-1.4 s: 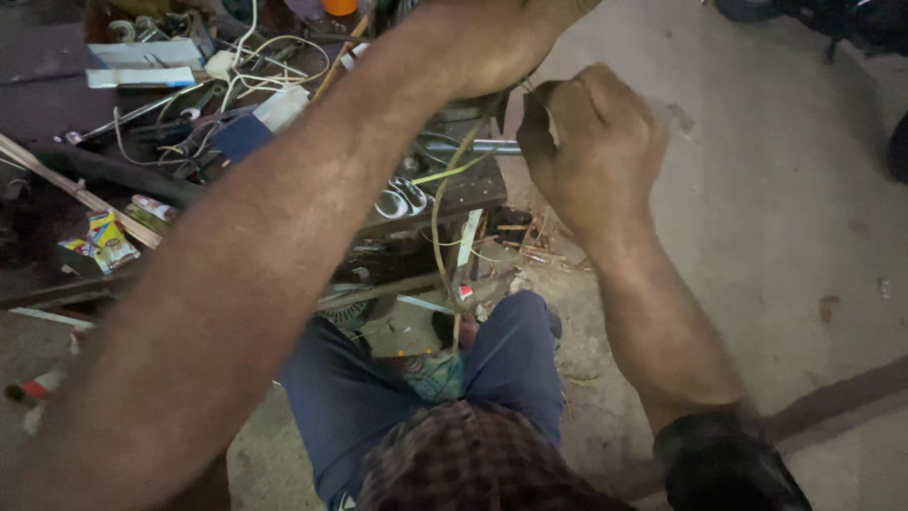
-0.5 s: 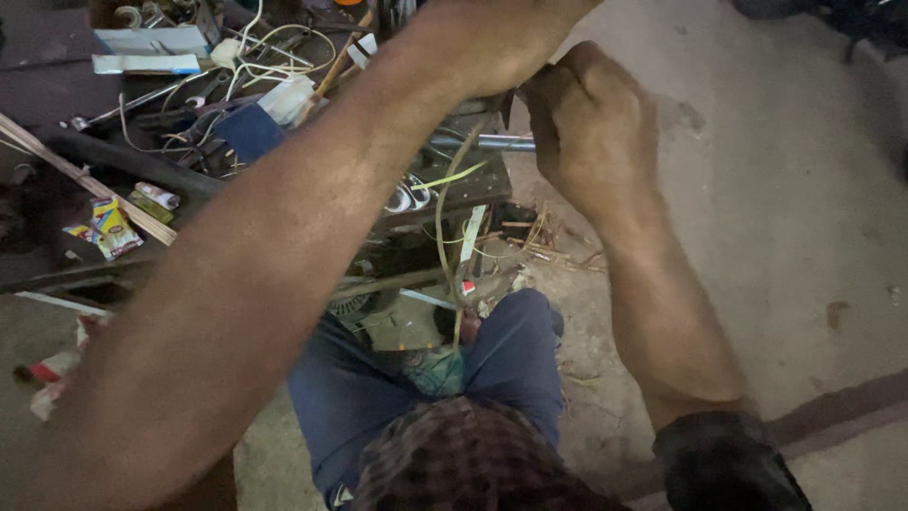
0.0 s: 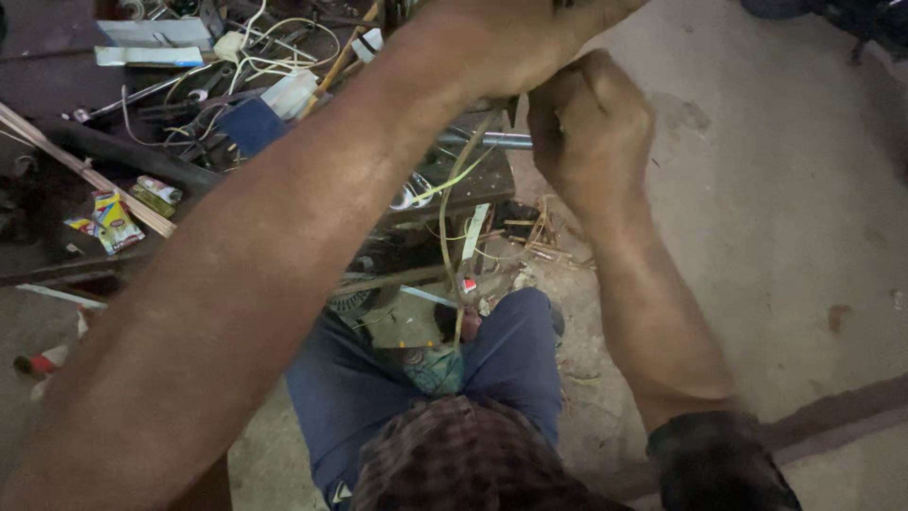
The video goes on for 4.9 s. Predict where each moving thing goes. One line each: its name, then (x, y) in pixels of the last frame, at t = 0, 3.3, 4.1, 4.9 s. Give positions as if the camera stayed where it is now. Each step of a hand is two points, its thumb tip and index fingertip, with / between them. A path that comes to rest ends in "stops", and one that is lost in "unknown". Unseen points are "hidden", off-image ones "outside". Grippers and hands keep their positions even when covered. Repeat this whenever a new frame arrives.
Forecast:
grey-brown cable: (443, 206) (431, 190) (410, 185) (402, 183)
left hand: outside/(579, 40) (514, 21)/(495, 54) (481, 25)/(468, 53) (471, 30)/(463, 54)
right hand: (539, 93)/(547, 93) (501, 98)/(513, 62) (458, 73)/(456, 40) (440, 72)/(437, 40)

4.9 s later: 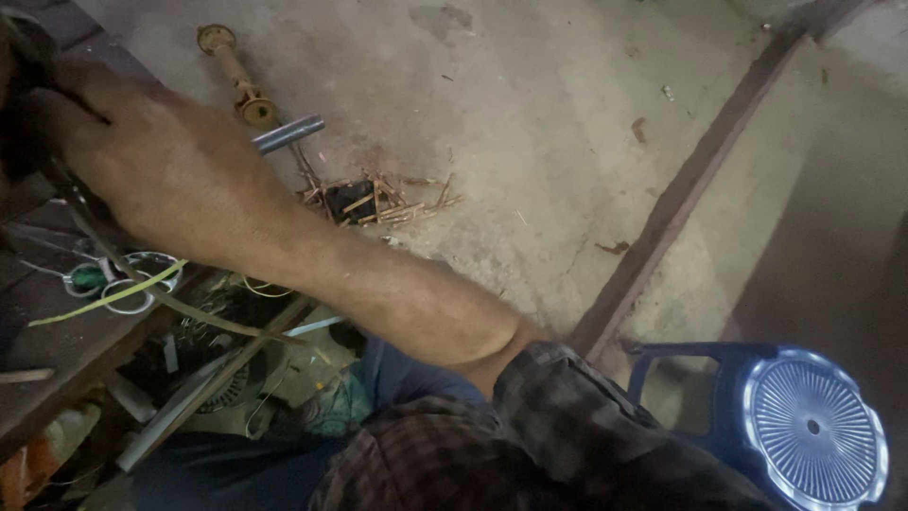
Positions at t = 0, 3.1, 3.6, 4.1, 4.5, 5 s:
grey-brown cable: (139, 280) hidden hidden hidden (266, 319) (252, 314)
right hand: (75, 134)/(38, 99) (204, 107)/(175, 106) (218, 88)/(212, 91) (236, 107)/(222, 106) (229, 107)/(205, 104) (219, 101)/(207, 109)

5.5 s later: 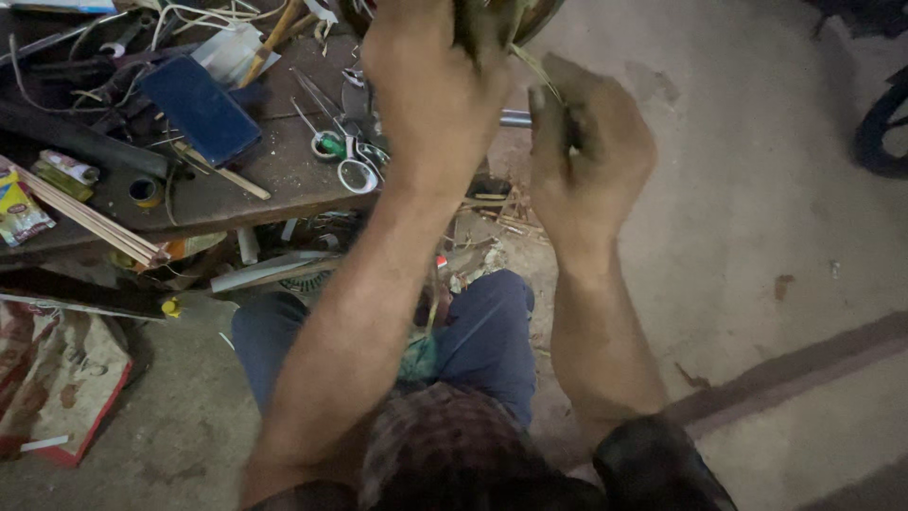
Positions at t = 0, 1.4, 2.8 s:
left hand: outside (430, 145)/(421, 87) (405, 147)/(428, 87)
right hand: (548, 91)/(550, 68) (492, 139)/(491, 138) (374, 146)/(369, 118)

